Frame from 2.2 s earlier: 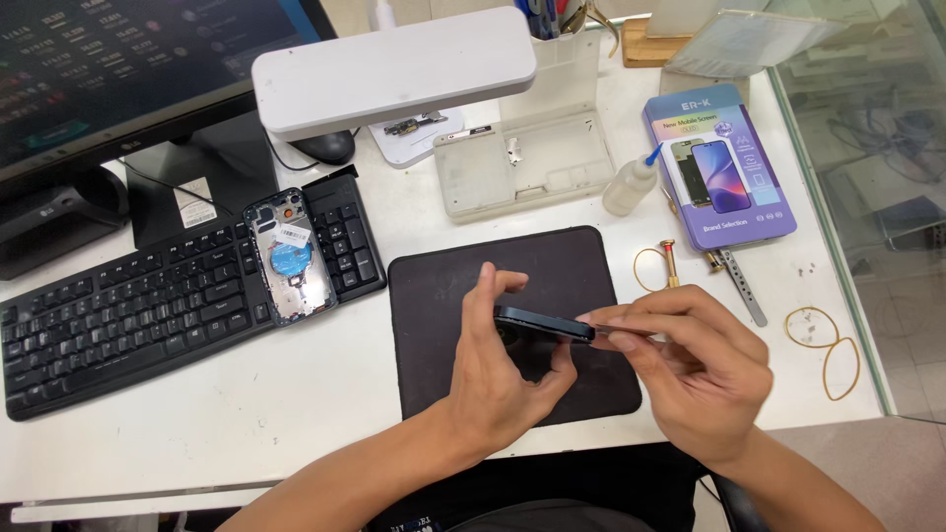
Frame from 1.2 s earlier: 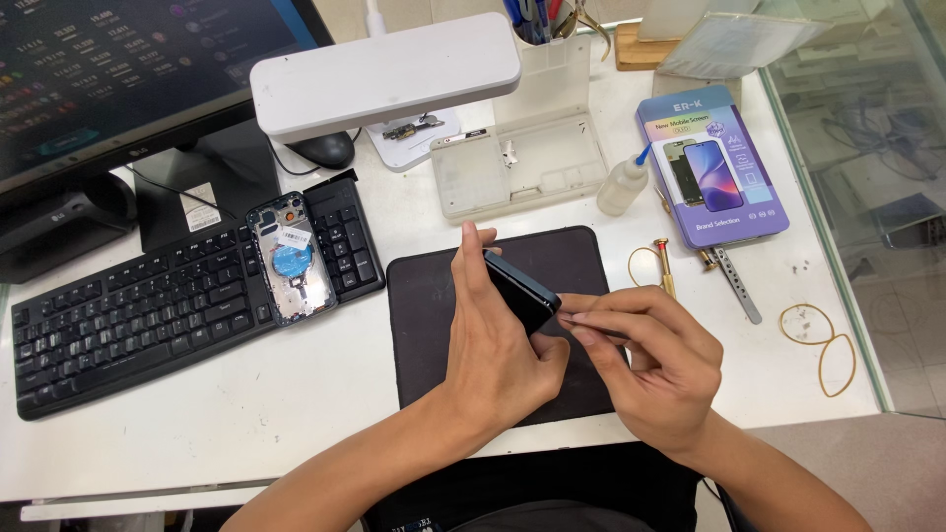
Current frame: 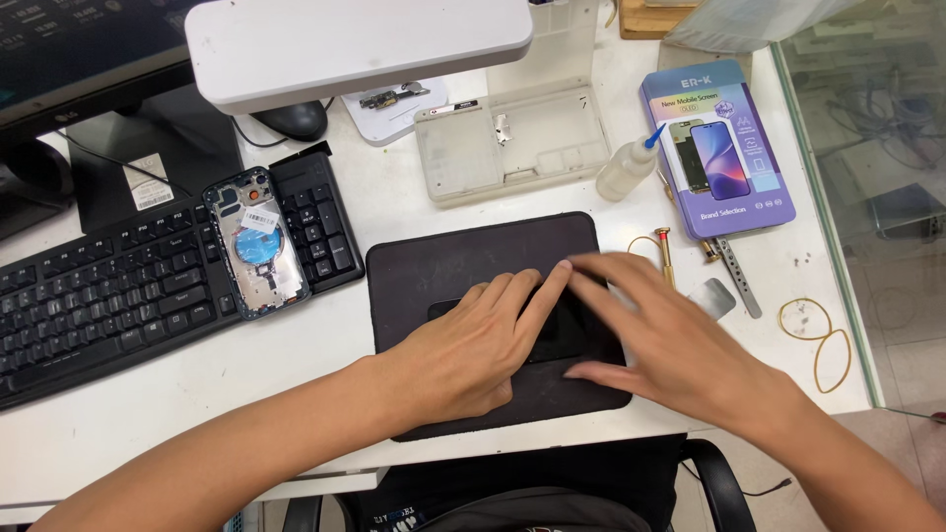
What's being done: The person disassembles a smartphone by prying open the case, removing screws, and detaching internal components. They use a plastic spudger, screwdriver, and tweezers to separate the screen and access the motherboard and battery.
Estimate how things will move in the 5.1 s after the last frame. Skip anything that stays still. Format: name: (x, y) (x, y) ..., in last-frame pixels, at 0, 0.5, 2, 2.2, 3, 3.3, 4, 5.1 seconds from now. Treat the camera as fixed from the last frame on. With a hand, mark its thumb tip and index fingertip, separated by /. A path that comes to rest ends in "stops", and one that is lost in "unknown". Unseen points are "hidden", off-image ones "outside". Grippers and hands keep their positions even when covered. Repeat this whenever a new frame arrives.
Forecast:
dark blue smartphone: (532, 328) (511, 330) (509, 333) (504, 336) (503, 339) (501, 336) (498, 337) (519, 315)
left hand: (490, 366)/(551, 264) (469, 374)/(503, 267) (460, 385)/(462, 316) (449, 392)/(445, 319) (447, 396)/(436, 321) (439, 386)/(437, 327) (440, 389)/(444, 310) (500, 372)/(487, 236)
right hand: (581, 378)/(575, 279) (548, 374)/(524, 279) (544, 379)/(522, 289) (545, 379)/(524, 289) (538, 385)/(520, 293) (541, 382)/(519, 293) (539, 382)/(515, 295) (551, 378)/(546, 277)

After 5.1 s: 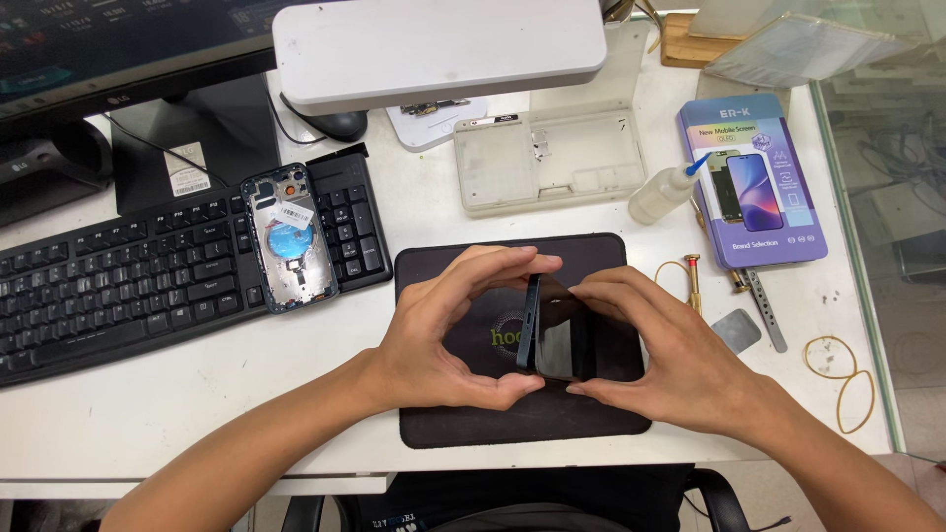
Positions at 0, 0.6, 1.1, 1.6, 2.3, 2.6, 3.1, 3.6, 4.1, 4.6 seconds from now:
dark blue smartphone: (553, 330) (559, 336) (565, 354) (559, 304) (522, 299) (534, 268) (550, 280) (540, 295) (555, 308) (553, 310)
thin square metal pry card: (736, 330) (736, 330) (736, 330) (736, 330) (730, 333) (733, 399) (707, 386) (670, 368) (616, 341) (608, 339)
left hand: (535, 385)/(536, 251) (547, 403)/(541, 266) (550, 423)/(548, 278) (526, 326)/(520, 275) (571, 302)/(504, 242) (585, 271)/(509, 205) (591, 282)/(498, 208) (583, 290)/(491, 215) (590, 303)/(519, 234) (584, 302)/(526, 239)
right hand: (576, 395)/(576, 293) (573, 406)/(579, 300) (574, 408)/(581, 306) (535, 350)/(601, 270) (737, 357)/(738, 324) (717, 461)/(741, 381) (777, 460)/(783, 435) (690, 300)/(731, 273) (622, 338)/(633, 327) (628, 340)/(625, 327)

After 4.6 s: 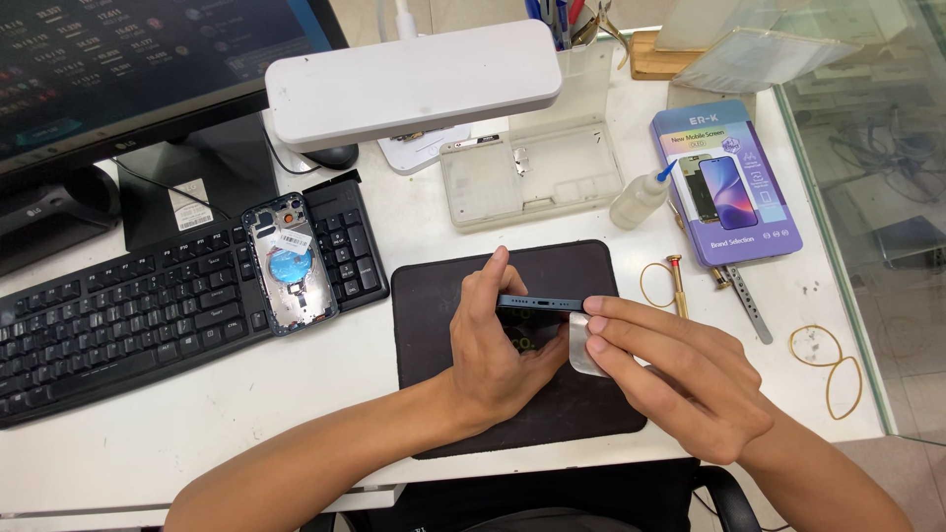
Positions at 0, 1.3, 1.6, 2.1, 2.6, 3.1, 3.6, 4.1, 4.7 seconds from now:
thin square metal pry card: (587, 344) (583, 329) (572, 337) (548, 354) (553, 344) (559, 334) (565, 324) (569, 306) (579, 371)
left hand: (567, 312)/(501, 256) (559, 324)/(509, 264) (561, 330)/(492, 256) (590, 342)/(502, 271) (575, 325)/(496, 271) (569, 326)/(491, 264) (579, 331)/(507, 271) (556, 339)/(511, 261) (568, 342)/(504, 251)
right hand: (603, 344)/(597, 332) (589, 328)/(597, 306) (585, 332)/(594, 317) (561, 338)/(560, 329) (548, 336)/(556, 316) (544, 334)/(555, 311) (551, 339)/(561, 317) (552, 329)/(560, 304) (587, 360)/(588, 345)

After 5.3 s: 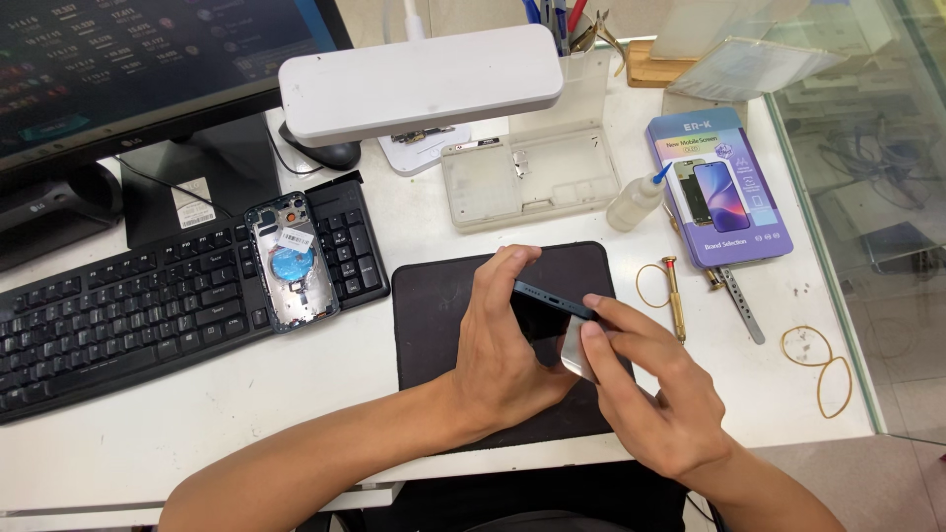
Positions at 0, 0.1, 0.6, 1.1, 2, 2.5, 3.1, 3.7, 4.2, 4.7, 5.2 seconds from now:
thin square metal pry card: (581, 349) (583, 344) hidden hidden (653, 350) hidden hidden hidden (587, 349) (575, 343) (574, 347)
left hand: (583, 337)/(523, 254) (574, 331)/(524, 254) (559, 341)/(516, 245) (563, 343)/(511, 235) (577, 335)/(511, 241) (580, 334)/(516, 244) (575, 340)/(514, 251) (584, 343)/(523, 260) (580, 339)/(522, 263) (579, 341)/(520, 265) (577, 345)/(511, 263)
right hand: (609, 346)/(589, 324) (595, 334)/(592, 316) (575, 334)/(584, 311) (576, 326)/(587, 301) (621, 347)/(651, 327) (596, 340)/(612, 324) (594, 344)/(603, 324) (609, 343)/(603, 321) (598, 340)/(598, 316) (594, 333)/(585, 306) (596, 344)/(594, 317)

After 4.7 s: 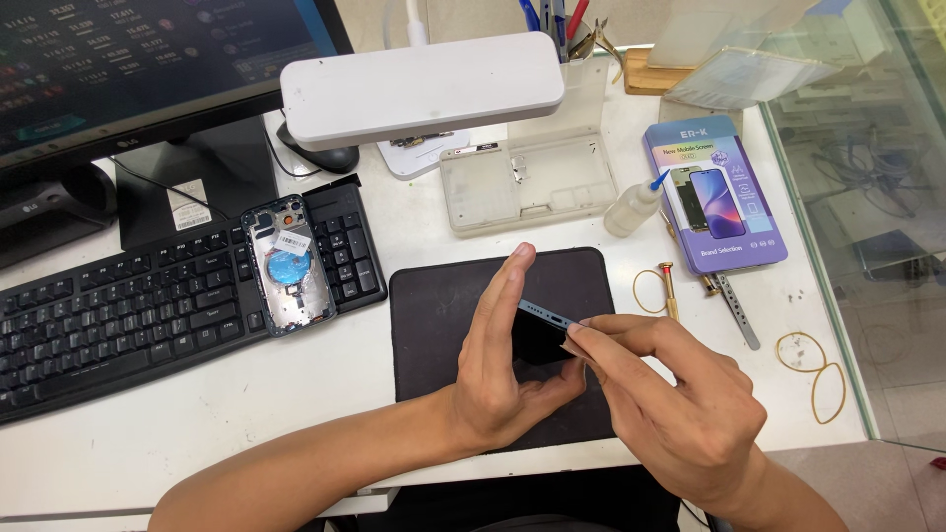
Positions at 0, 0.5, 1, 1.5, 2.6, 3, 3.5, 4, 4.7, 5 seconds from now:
dark blue smartphone: (541, 330) (540, 334) (545, 335) (537, 339) (546, 346) (540, 341) (544, 349) (546, 353) (550, 356) (547, 362)
thin square metal pry card: (573, 347) (572, 352) (571, 356) (569, 360) (579, 369) (576, 370) (573, 371) hidden hidden hidden
left hand: (576, 345)/(519, 269) (574, 349)/(509, 268) (576, 348)/(512, 270) (584, 357)/(513, 282) (580, 359)/(523, 287) (579, 356)/(521, 284) (589, 364)/(527, 295) (581, 362)/(524, 294) (589, 374)/(538, 305) (604, 379)/(540, 309)
right hand: (592, 338)/(584, 311) (594, 348)/(592, 322) (602, 354)/(606, 338) (580, 349)/(580, 327) (590, 356)/(587, 335) (574, 351)/(581, 333) (578, 359)/(581, 342) (580, 364)/(581, 345) (582, 370)/(585, 351) (571, 367)/(577, 347)

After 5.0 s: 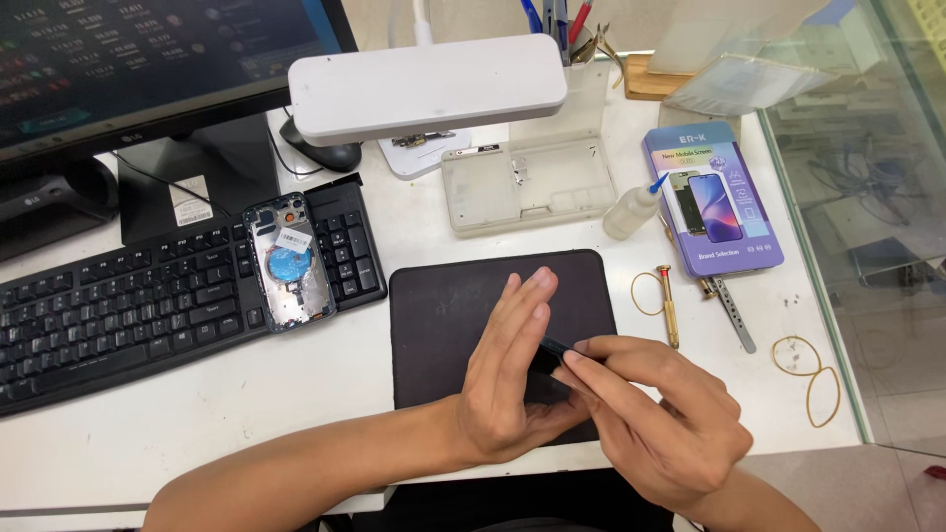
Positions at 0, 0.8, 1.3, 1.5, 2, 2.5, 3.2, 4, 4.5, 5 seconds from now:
dark blue smartphone: (548, 359) (514, 307) (510, 313) (512, 317) (513, 310) (534, 339) (530, 346) stops
thin square metal pry card: hidden (643, 310) (620, 300) stops
left hand: (604, 377)/(543, 306) (549, 314)/(481, 224) (513, 279)/(478, 245) (510, 287)/(479, 252) (500, 287)/(474, 266) (482, 394)/(459, 323) (487, 395)/(491, 313) (494, 392)/(494, 313) (497, 385)/(491, 314) (494, 406)/(499, 297)
right hand: (572, 364)/(579, 344) (615, 325)/(624, 293) (537, 389)/(567, 337) (520, 367)/(542, 328) (541, 343)/(537, 314) (560, 381)/(543, 298) (562, 387)/(531, 306) (568, 390)/(539, 310) (572, 385)/(546, 313) (568, 362)/(547, 312)

